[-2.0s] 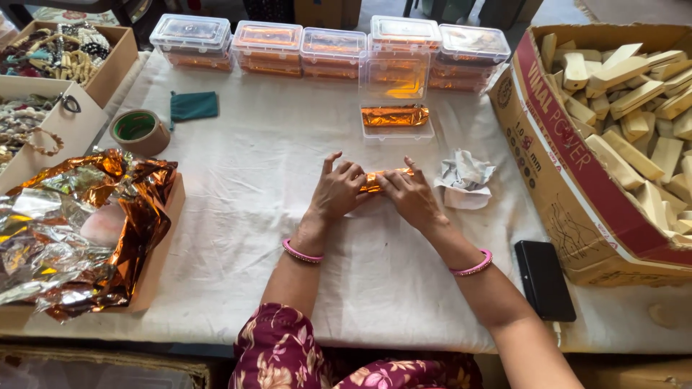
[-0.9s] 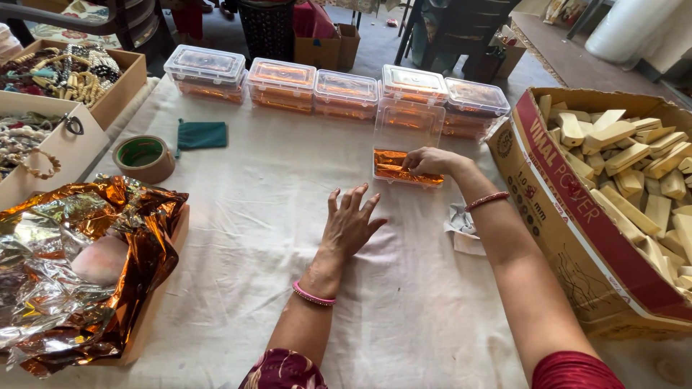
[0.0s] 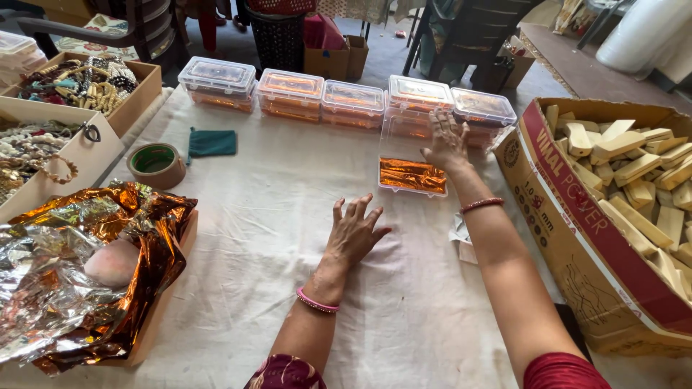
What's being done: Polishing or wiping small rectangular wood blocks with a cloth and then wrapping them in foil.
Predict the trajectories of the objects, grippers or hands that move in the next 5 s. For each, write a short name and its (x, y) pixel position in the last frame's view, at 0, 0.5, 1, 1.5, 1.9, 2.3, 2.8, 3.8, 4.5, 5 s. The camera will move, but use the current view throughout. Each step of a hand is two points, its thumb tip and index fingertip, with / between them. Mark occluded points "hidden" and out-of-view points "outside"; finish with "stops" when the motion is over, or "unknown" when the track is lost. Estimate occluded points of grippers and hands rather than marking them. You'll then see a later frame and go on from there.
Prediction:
orange foil-wrapped packet: (412, 177) (412, 177) (412, 177) (414, 177) (457, 126) hidden hidden hidden hidden hidden
clear plastic box with hinged lid: (413, 169) (409, 165) (411, 172) (416, 175) (462, 123) (487, 83) (502, 85) (491, 107) stops
white wiping cloth: (462, 238) (462, 238) (462, 238) (462, 238) (462, 238) (462, 238) (462, 238) (462, 238) (462, 238) (427, 238)
small rectangular wood block: hidden hidden hidden hidden hidden hidden hidden hidden (380, 260) (384, 242)
small rectangular wood block: hidden hidden hidden hidden hidden hidden hidden hidden (469, 309) (444, 293)
left hand: (390, 232)/(379, 208) (386, 231)/(376, 209) (387, 231)/(377, 210) (387, 231)/(376, 213) (385, 232)/(375, 214) (387, 232)/(376, 214) (388, 231)/(378, 216) (379, 238)/(369, 225) (394, 239)/(384, 210) (385, 249)/(384, 235)
right hand: (421, 152)/(433, 111) (420, 130)/(451, 101) (423, 170)/(430, 172) (415, 195)/(412, 185) (476, 146)/(464, 141) (497, 93)/(489, 87) (488, 88)/(484, 81) (621, 183)/(623, 176) (388, 253)/(396, 226) (432, 249)/(429, 236)

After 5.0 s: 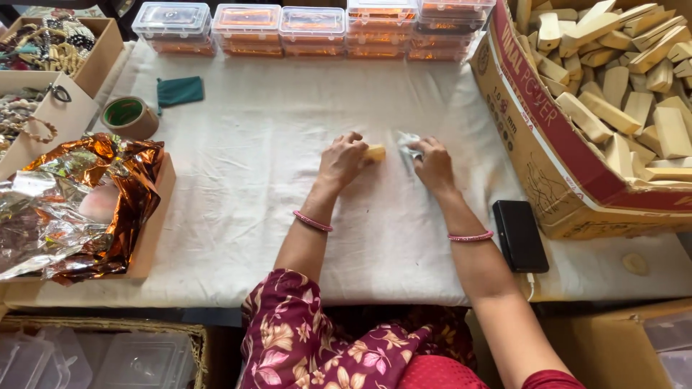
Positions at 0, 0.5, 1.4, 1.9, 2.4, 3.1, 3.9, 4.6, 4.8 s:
white wiping cloth: (411, 148) (364, 142) (355, 153) (358, 140) (379, 131) (385, 125) (344, 149) (350, 161) (361, 161)
small rectangular wood block: (368, 156) (367, 148) (367, 132) (371, 123) (365, 133) (369, 160) (331, 131) (333, 136) (322, 138)
small rectangular wood block: (375, 152) (364, 155) (336, 164) stops
left hand: (369, 162)/(367, 148) (352, 144)/(366, 136) (319, 128)/(367, 117) (354, 134)/(369, 128) (358, 128)/(355, 110) (378, 147)/(386, 147) (318, 127)/(326, 108) (315, 121)/(333, 110) (308, 120)/(303, 108)
right hand: (416, 157)/(412, 146) (355, 176)/(351, 146) (358, 170)/(348, 151) (371, 162)/(363, 138) (385, 152)/(375, 136) (373, 150)/(375, 122) (340, 180)/(334, 158) (350, 180)/(335, 170) (359, 180)/(357, 157)

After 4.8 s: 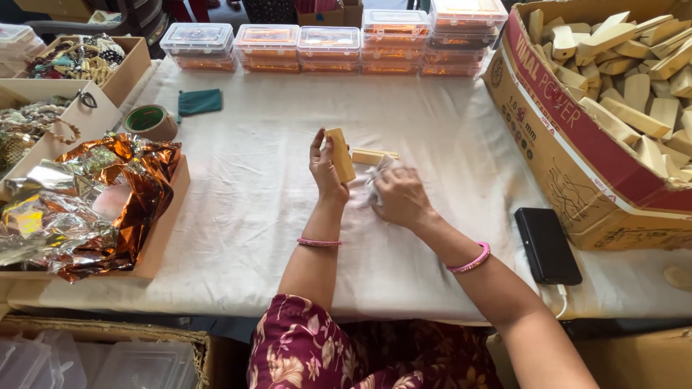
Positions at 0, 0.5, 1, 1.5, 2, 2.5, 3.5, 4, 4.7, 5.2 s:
white wiping cloth: (379, 177) (404, 142) (412, 141) (380, 179) (383, 185) (395, 173) (395, 167) (368, 163) (371, 158) (398, 146)
small rectangular wood block: (341, 156) (389, 181) (391, 180) (357, 152) (368, 154) (381, 200) (387, 164) (370, 179) (370, 178) hidden
left hand: (328, 139)/(323, 128) (370, 142)/(396, 153) (369, 145)/(401, 153) (352, 142)/(348, 126) (363, 148)/(363, 127) (382, 149)/(393, 139) (390, 155)/(393, 140) (353, 152)/(365, 137) (347, 140)/(378, 138) (373, 162)/(365, 142)
right hand: (377, 196)/(376, 174) (397, 157)/(407, 129) (406, 153)/(415, 131) (369, 181)/(367, 178) (377, 179)/(373, 182) (392, 169)/(387, 166) (384, 184)/(394, 163) (377, 182)/(367, 161) (386, 175)/(380, 169) (401, 164)/(399, 144)

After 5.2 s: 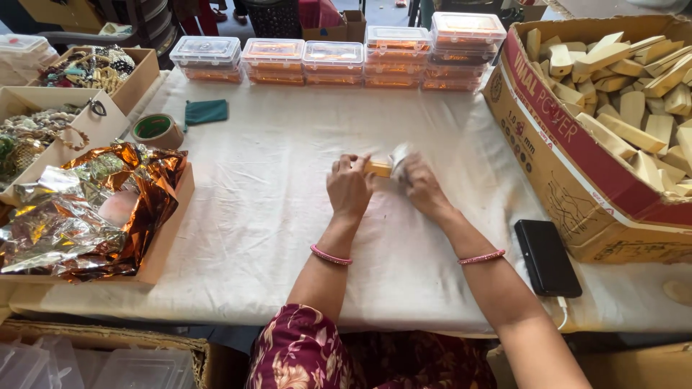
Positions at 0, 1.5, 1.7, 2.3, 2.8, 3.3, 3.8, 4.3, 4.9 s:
white wiping cloth: (401, 160) (411, 152) (377, 179) (403, 158) (415, 154) (418, 152) (402, 160) (382, 175) (370, 180)
small rectangular wood block: (376, 169) (389, 179) (381, 157) (386, 183) (393, 182) (391, 182) (385, 181) (383, 154) (371, 156)
left hand: (377, 174)/(370, 155) (383, 166)/(392, 158) (368, 159)/(376, 144) (377, 168)/(386, 155) (386, 168)/(396, 160) (390, 167)/(402, 157) (383, 165)/(393, 156) (368, 156)/(379, 150) (355, 154)/(365, 142)
right hand: (404, 177)/(403, 158) (406, 172)/(399, 167) (385, 193)/(378, 189) (405, 182)/(399, 180) (410, 176)/(403, 172) (412, 177)/(408, 174) (403, 183)/(398, 177) (388, 191)/(378, 188) (379, 202)/(373, 196)

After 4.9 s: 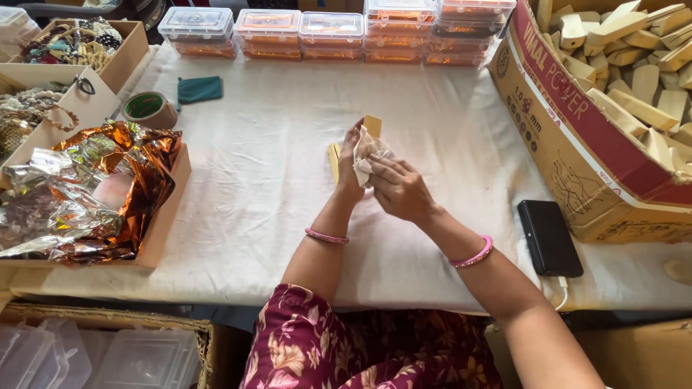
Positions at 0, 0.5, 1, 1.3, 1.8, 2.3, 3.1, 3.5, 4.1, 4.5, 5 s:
white wiping cloth: (370, 158) (398, 157) (405, 136) (396, 153) (361, 162) (395, 142) (380, 154) (365, 162) (366, 180) (430, 131) (371, 159)
small rectangular wood block: (334, 162) (334, 162) (334, 162) (344, 158) (359, 153) (373, 148) (360, 156) (369, 139) (344, 143) (401, 168) (358, 139)
small rectangular wood block: (371, 134) (390, 143) (390, 152) (378, 151) (379, 136) (387, 179) (360, 138) (382, 141) (354, 125) (413, 171) (380, 128)
left hand: (355, 131)/(365, 117) (387, 138)/(389, 121) (387, 139)/(392, 125) (369, 143)/(355, 135) (360, 135)/(371, 123) (390, 155)/(394, 152) (345, 131)/(366, 130) (356, 133)/(386, 131) (334, 132)/(351, 125) (404, 150)/(417, 151) (341, 134)/(369, 127)
right hand: (379, 181)/(373, 175) (393, 158)/(388, 151) (401, 142)/(396, 138) (386, 161)/(385, 152) (371, 185)/(368, 166) (392, 160)/(395, 141) (380, 175)/(378, 165) (381, 179)/(372, 170) (379, 190)/(375, 174) (425, 145)/(428, 136) (400, 181)/(380, 165)

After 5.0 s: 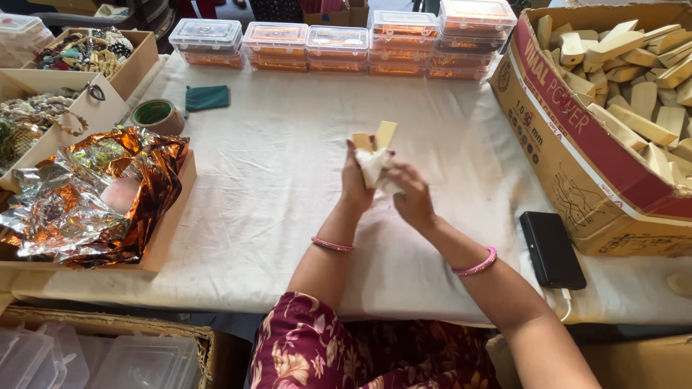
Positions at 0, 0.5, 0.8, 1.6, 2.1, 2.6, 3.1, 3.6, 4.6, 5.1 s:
white wiping cloth: (375, 169) (375, 171) (400, 148) (374, 165) (408, 171) (396, 171) (413, 163) (407, 155) (402, 170) (418, 156)
small rectangular wood block: (363, 148) (365, 149) (385, 172) (373, 149) (388, 159) (388, 170) (388, 180) (382, 179) hidden hidden
small rectangular wood block: (384, 138) (379, 144) (395, 176) (381, 145) (392, 152) (391, 163) (390, 173) (383, 173) (396, 172) (402, 172)
left hand: (346, 144)/(373, 137) (354, 144)/(377, 145) (377, 147)/(394, 146) (365, 148)/(380, 137) (396, 170)/(386, 136) (393, 190)/(378, 131) (394, 194)/(373, 130) (397, 193)/(376, 130) (383, 183)/(373, 128) (402, 185)/(403, 145)
right hand: (403, 190)/(384, 174) (396, 187)/(381, 167) (405, 165)/(397, 149) (373, 196)/(383, 156) (407, 162)/(412, 152) (394, 172)/(397, 158) (409, 168)/(414, 157) (389, 176)/(396, 156) (391, 182)/(385, 170) (416, 160)/(418, 158)

